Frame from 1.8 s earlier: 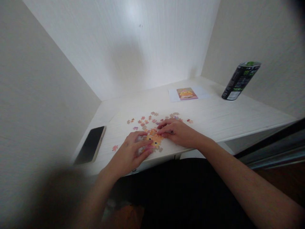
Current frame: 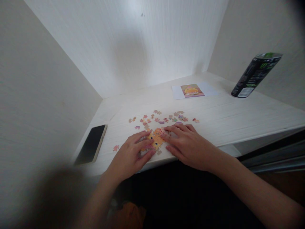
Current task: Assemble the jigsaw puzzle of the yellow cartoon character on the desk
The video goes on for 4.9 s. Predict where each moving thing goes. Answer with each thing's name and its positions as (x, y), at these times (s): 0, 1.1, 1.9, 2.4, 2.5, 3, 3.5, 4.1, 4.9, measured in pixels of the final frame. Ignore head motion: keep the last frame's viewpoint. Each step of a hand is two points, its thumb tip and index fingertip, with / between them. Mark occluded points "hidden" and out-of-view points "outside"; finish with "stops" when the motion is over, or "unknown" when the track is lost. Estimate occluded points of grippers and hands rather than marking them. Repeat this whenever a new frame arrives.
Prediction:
left hand: (153, 153)/(155, 143) (152, 152)/(158, 142) (152, 153)/(158, 143) (152, 153)/(160, 139) (152, 153)/(160, 141) (152, 153)/(159, 142) (151, 152)/(160, 142) (151, 152)/(159, 143) (150, 152)/(159, 145)
right hand: (169, 147)/(162, 138) (170, 145)/(161, 138) (169, 152)/(160, 139) (170, 156)/(158, 140) (169, 158)/(159, 138) (170, 158)/(159, 141) (170, 153)/(160, 141) (168, 153)/(158, 141) (170, 138)/(161, 130)

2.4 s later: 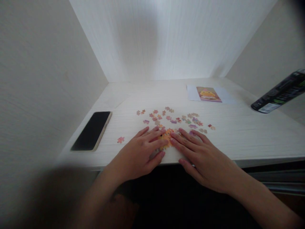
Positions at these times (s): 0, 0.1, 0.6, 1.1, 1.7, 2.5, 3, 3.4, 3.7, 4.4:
left hand: (163, 154)/(173, 140) (163, 154)/(173, 141) (163, 154)/(172, 143) (162, 152)/(174, 144) (163, 153)/(172, 144) (161, 152)/(171, 146) (162, 151)/(169, 139) (161, 150)/(168, 141) (162, 150)/(169, 139) (156, 140)/(159, 133)
right hand: (181, 160)/(170, 141) (180, 163)/(172, 138) (182, 163)/(172, 142) (183, 158)/(173, 142) (181, 157)/(170, 141) (187, 141)/(176, 130) (170, 131)/(165, 132) (169, 133)/(163, 134) (169, 134)/(166, 137) (177, 133)/(167, 133)

